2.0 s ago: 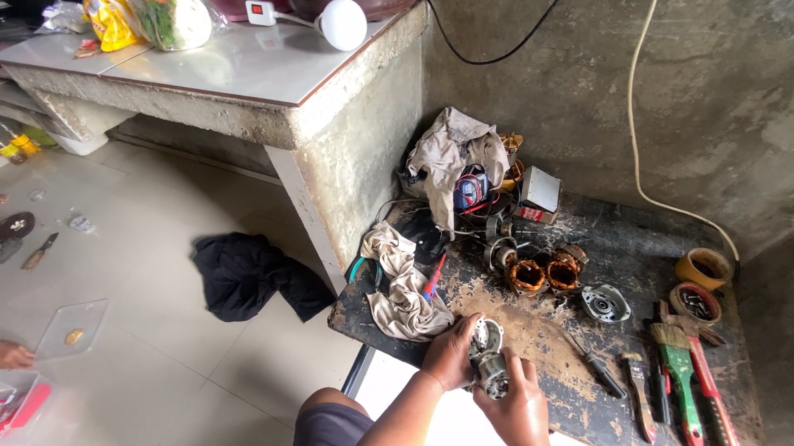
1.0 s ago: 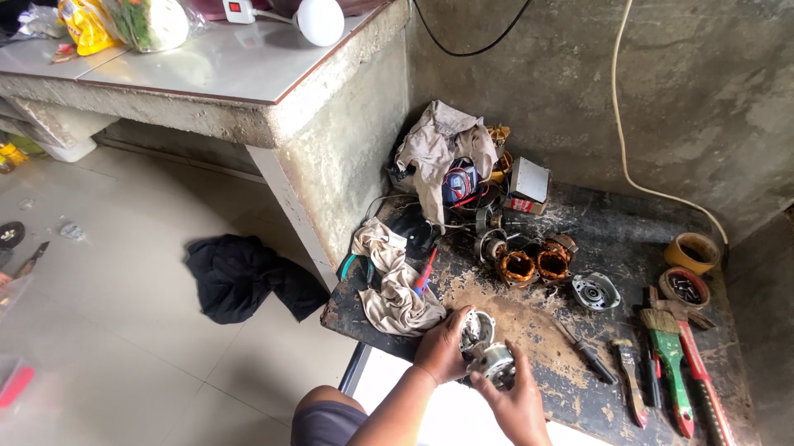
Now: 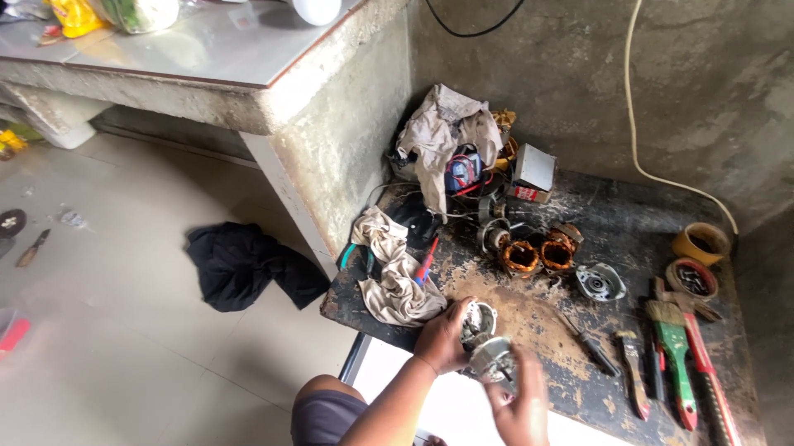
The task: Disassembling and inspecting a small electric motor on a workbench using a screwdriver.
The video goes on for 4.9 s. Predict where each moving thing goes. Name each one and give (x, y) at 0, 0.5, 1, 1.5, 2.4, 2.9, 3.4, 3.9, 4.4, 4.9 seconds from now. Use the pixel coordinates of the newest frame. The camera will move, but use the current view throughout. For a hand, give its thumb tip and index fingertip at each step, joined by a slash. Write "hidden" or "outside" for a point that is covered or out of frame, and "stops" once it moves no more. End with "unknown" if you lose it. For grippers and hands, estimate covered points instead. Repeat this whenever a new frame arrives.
silver motor end cover with shaft: (494, 361) (490, 360) (491, 356) (487, 359) (492, 349) (499, 346) (497, 349) stops
left hand: (486, 350)/(475, 299) (489, 350)/(474, 301) (490, 351)/(475, 297) (490, 350)/(476, 298) (471, 345)/(467, 290) (477, 349)/(464, 293) stops
right hand: (486, 378)/(512, 343) (470, 393)/(492, 348) (471, 390)/(479, 356) (473, 395)/(478, 354) (470, 403)/(480, 367) (499, 349)/(510, 334) (483, 370)/(527, 334) (476, 388)/(494, 343) (476, 402)/(468, 384) (470, 356)/(504, 331)

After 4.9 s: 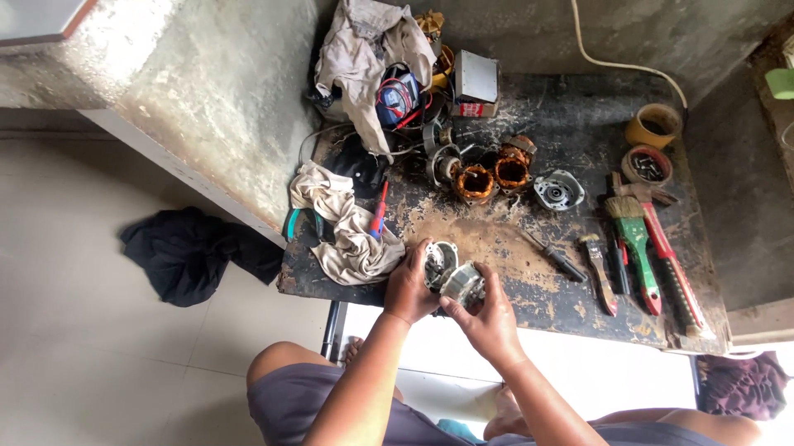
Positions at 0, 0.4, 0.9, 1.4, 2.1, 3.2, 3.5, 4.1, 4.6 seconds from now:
right hand: (442, 301)/(473, 266) (453, 314)/(466, 266) (446, 295)/(470, 268) (445, 311)/(464, 261) (456, 297)/(479, 271) (450, 312)/(470, 263) (451, 312)/(469, 265) (452, 298)/(480, 273) (453, 314)/(473, 265)

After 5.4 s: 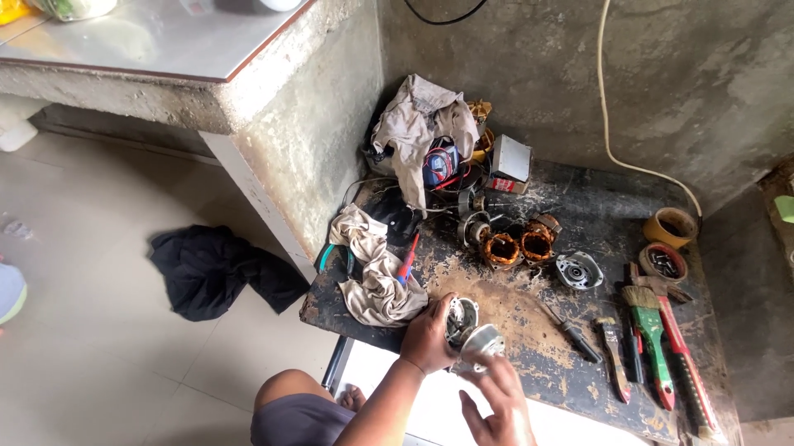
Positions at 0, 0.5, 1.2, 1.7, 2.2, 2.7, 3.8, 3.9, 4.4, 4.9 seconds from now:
left hand: (462, 348)/(454, 293) (476, 348)/(455, 294) (475, 351)/(454, 294) (482, 357)/(457, 294) (473, 348)/(455, 294) (464, 348)/(455, 294) (476, 349)/(452, 295) (470, 350)/(452, 294) (472, 347)/(454, 296) (464, 350)/(452, 294)
right hand: (459, 392)/(458, 370) (468, 386)/(479, 347) (471, 383)/(483, 344) (459, 383)/(457, 354) (479, 358)/(482, 334) (506, 346)/(479, 378) (475, 366)/(475, 343) (486, 361)/(498, 327) (484, 364)/(486, 335) (485, 372)/(501, 333)

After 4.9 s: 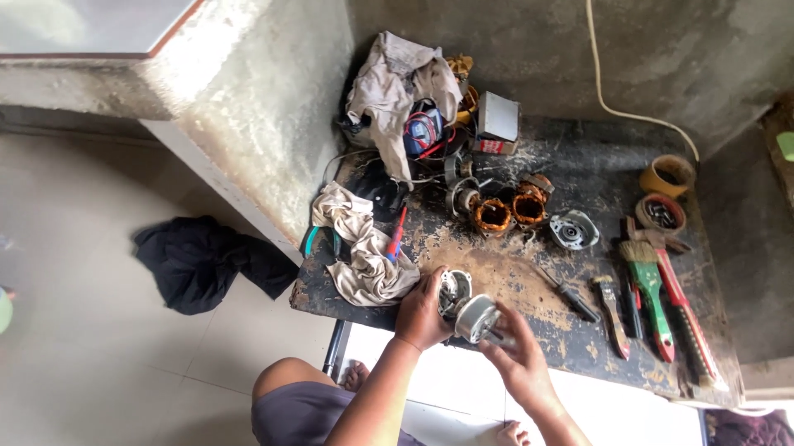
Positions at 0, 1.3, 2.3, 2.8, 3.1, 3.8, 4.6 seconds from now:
right hand: (483, 343)/(496, 302) (476, 339)/(480, 301) (461, 333)/(492, 301) (463, 337)/(493, 301) (460, 339)/(487, 293) stops

